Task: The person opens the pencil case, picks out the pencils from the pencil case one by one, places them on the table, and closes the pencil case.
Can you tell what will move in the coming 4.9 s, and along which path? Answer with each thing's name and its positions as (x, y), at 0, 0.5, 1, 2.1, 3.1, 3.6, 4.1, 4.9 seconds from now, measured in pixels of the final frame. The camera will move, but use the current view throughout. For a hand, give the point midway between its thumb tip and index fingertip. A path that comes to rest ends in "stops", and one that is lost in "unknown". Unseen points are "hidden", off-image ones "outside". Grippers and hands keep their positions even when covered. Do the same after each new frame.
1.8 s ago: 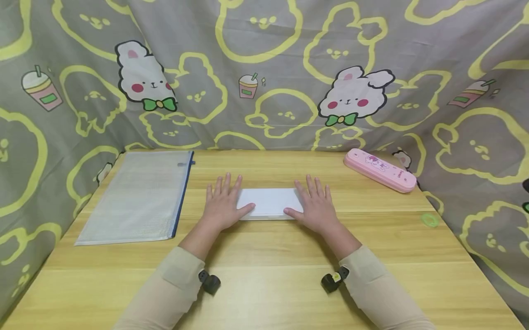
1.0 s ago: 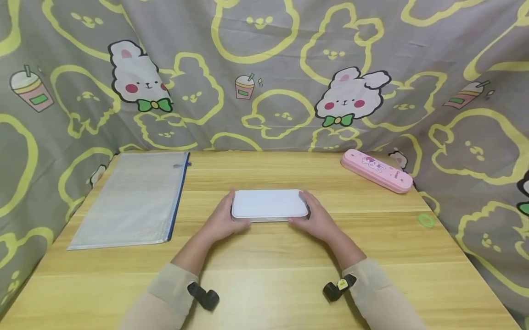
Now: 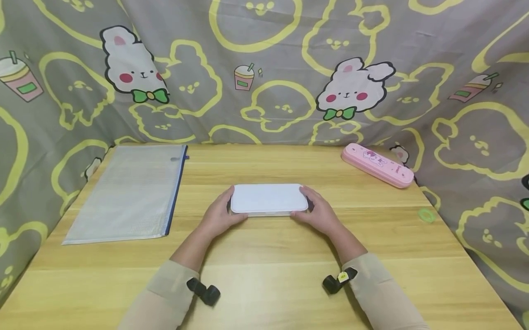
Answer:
right hand: (297, 201) (298, 198) (301, 189) (306, 167) (304, 169) (304, 174) (288, 197) (289, 198)

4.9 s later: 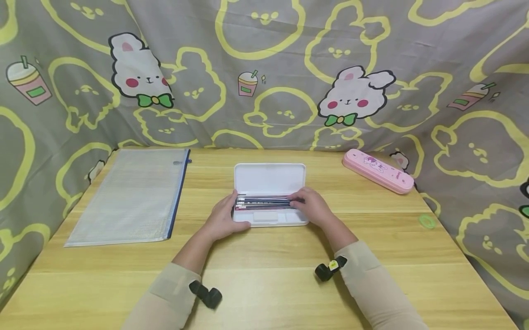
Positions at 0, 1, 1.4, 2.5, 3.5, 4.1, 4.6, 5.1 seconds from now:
dark pencil with eraser: (267, 201) (347, 199) (356, 200) stops
dark pencil with eraser: hidden hidden hidden hidden hidden (269, 203) (285, 202) (335, 198)
right hand: (291, 202) (370, 208) (380, 208) (349, 198) (295, 208) (296, 210) (312, 205) (360, 209)

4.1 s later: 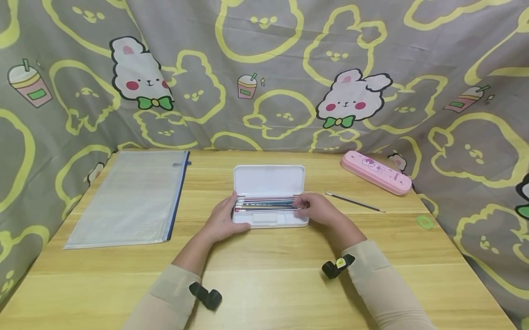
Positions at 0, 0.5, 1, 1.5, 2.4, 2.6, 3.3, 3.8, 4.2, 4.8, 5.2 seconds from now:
dark pencil with eraser: (269, 204) (284, 203) (334, 199) (353, 205) stops
dark patterned pencil: hidden hidden hidden hidden hidden hidden hidden (267, 202) (270, 201) (314, 195) (344, 204)
right hand: (295, 211) (311, 206) (359, 210) (379, 214) (370, 208) (355, 204) (294, 204) (291, 206) (293, 204) (340, 202) (370, 213)

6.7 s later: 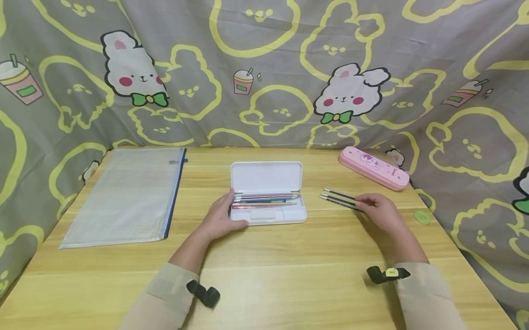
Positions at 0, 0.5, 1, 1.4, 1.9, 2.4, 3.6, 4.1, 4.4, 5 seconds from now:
green pencil: hidden hidden hidden (264, 199) (269, 197) (290, 194) (346, 209) stops
right hand: (358, 202) (309, 197) (290, 199) (289, 199) (294, 198) (318, 198) (374, 220) (375, 219) (365, 211) (305, 200)

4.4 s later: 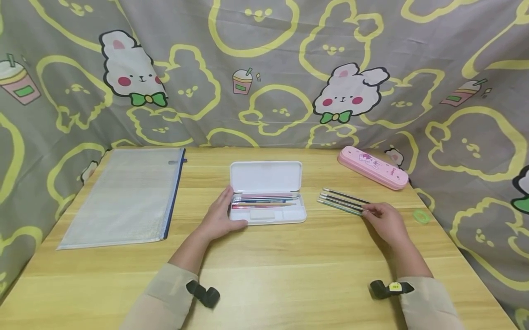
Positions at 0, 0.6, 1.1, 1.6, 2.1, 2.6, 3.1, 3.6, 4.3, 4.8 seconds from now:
pale yellow pencil: hidden hidden hidden hidden (264, 204) (267, 199) (310, 199) (341, 210) (347, 214) (349, 215)
right hand: (365, 211) (305, 200) (288, 203) (288, 204) (287, 204) (292, 201) (334, 203) (369, 219) (374, 225) (360, 214)

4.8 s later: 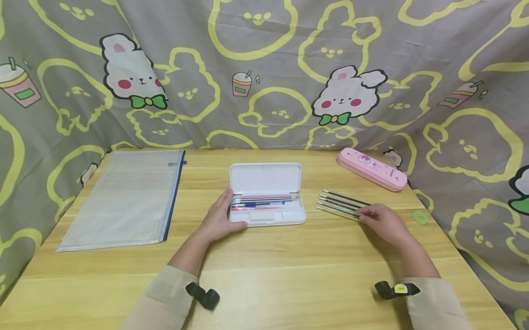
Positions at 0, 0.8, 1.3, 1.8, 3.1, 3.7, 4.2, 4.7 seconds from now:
teal pencil: hidden hidden (262, 200) (263, 201) (310, 201) (342, 220) (345, 221) (351, 223)
right hand: (359, 215) (291, 200) (287, 203) (286, 203) (335, 207) (368, 229) (371, 232) (348, 214)

